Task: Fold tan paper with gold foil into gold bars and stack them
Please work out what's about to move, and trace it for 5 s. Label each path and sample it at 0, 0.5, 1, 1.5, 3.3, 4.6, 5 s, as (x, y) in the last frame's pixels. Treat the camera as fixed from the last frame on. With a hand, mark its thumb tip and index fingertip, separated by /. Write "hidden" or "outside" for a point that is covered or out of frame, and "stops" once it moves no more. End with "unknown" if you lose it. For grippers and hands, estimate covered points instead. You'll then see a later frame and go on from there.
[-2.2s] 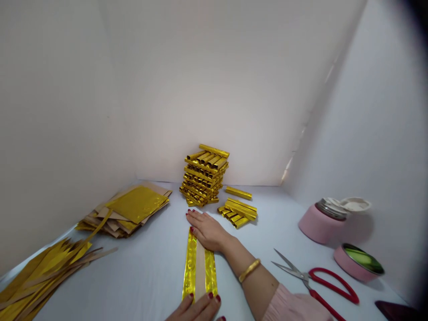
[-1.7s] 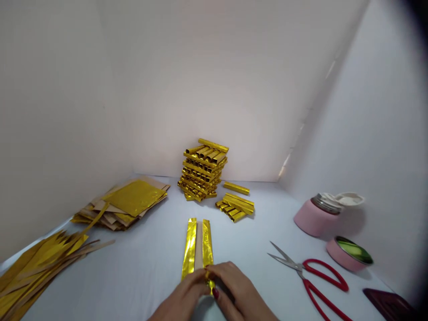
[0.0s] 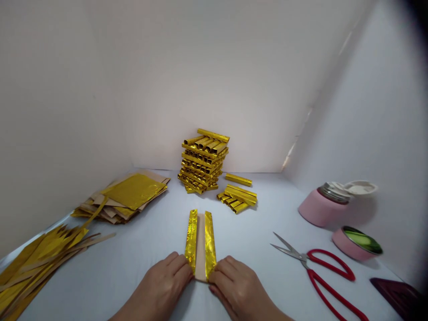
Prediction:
gold foil paper sheet: (201, 246) (202, 247) (201, 247) (202, 247) (208, 245) (198, 276) (195, 275)
left hand: (183, 276)/(197, 280) (182, 279)/(196, 284) (187, 272)/(194, 277) (191, 305)/(203, 281) (191, 283)/(194, 267) (190, 270)/(192, 246) (188, 277)/(192, 246)
right hand: (214, 279)/(208, 284) (217, 277)/(212, 287) (220, 275)/(215, 278) (210, 302)/(198, 284) (203, 313)/(203, 287) (219, 287)/(213, 291) (202, 265)/(191, 247)

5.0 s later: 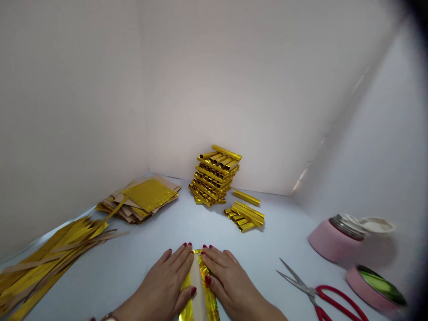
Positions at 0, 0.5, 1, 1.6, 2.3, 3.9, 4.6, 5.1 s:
gold foil paper sheet: (199, 287) (198, 303) (196, 300) (197, 298) (197, 294) (202, 288) (220, 306) (218, 303)
left hand: (191, 288)/(197, 258) outside/(195, 256) outside outside outside outside outside/(200, 316) unknown
right hand: (206, 278)/(197, 258) outside/(205, 284) outside outside outside outside outside (247, 298)/(233, 274)

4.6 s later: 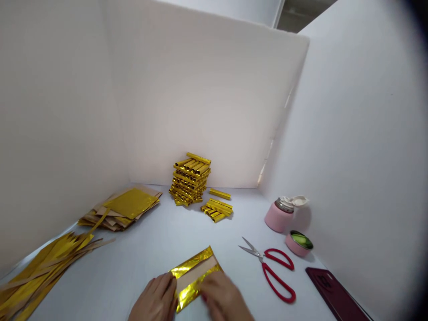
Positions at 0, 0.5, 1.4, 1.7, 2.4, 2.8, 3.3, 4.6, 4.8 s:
gold foil paper sheet: (195, 276) (194, 276) (196, 274) (195, 274) (195, 267) stops
right hand: (204, 288)/(199, 291) (216, 267)/(206, 254) (216, 276)/(209, 263) (215, 277)/(211, 272) (221, 270)/(214, 274) (222, 272)/(216, 278) (221, 272)/(218, 280) (222, 268)/(217, 272) (219, 281)/(210, 276)

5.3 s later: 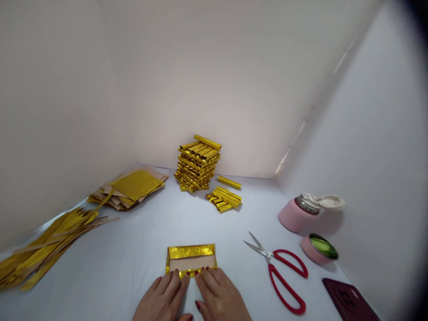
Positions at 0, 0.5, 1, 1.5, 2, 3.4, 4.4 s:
gold foil paper sheet: (192, 261) (192, 262) (192, 262) (192, 259) (191, 257) (192, 251) (191, 250)
left hand: (189, 310)/(187, 278) (181, 296)/(183, 277) (165, 280)/(183, 276) (161, 277)/(184, 268) (160, 276)/(181, 264) (172, 250)/(175, 259) (170, 250)/(174, 256)
right hand: (194, 295)/(195, 276) (212, 285)/(201, 280) (210, 282)/(200, 284) (218, 270)/(207, 266) (216, 266)/(206, 266) (215, 247)/(210, 251) (214, 246)/(208, 243)

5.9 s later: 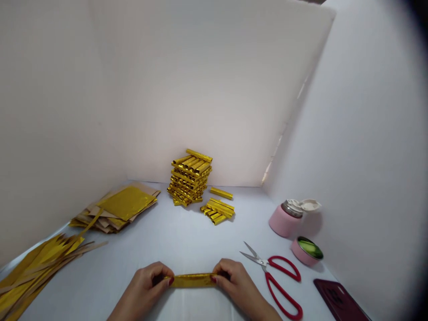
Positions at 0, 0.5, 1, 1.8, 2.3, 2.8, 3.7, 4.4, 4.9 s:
gold foil paper sheet: (193, 280) (192, 281) (190, 283) (193, 283) (194, 280) (195, 282) (182, 286) (183, 286) (197, 283)
left hand: (171, 277)/(173, 283) (171, 279)/(174, 285) (169, 279)/(172, 287) (180, 310)/(194, 284) (183, 315)/(196, 285) (180, 309)/(195, 284) outside/(179, 291) (178, 293)/(188, 276) outside/(204, 274)
right hand: (216, 277)/(212, 282) (215, 271)/(213, 280) (213, 272)/(210, 280) (216, 272)/(212, 272) outside/(185, 278) (213, 305)/(210, 269) (191, 259)/(191, 240) (191, 261)/(191, 241) (199, 260)/(192, 242)

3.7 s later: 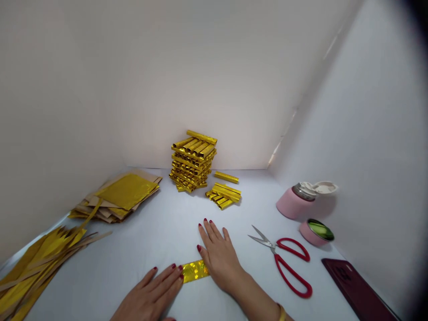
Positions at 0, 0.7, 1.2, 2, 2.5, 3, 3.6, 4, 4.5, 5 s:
gold foil paper sheet: (192, 272) (193, 271) (207, 268) (209, 268) (211, 266) (210, 264) (212, 265) (211, 265) (207, 266) (199, 269)
left hand: (175, 314)/(190, 279) (189, 280)/(198, 263) (216, 306)/(213, 258) (215, 304)/(213, 259) (217, 304)/(214, 258) (216, 303)/(216, 257) (216, 304)/(214, 258) (217, 308)/(218, 260) (197, 318)/(212, 276) (169, 309)/(189, 280)
right hand: (199, 245)/(198, 226) (199, 246)/(198, 227) (208, 246)/(199, 228) (209, 253)/(210, 228) (218, 251)/(216, 229) (224, 259)/(225, 233) (221, 252)/(219, 231) (217, 249)/(212, 229) stops

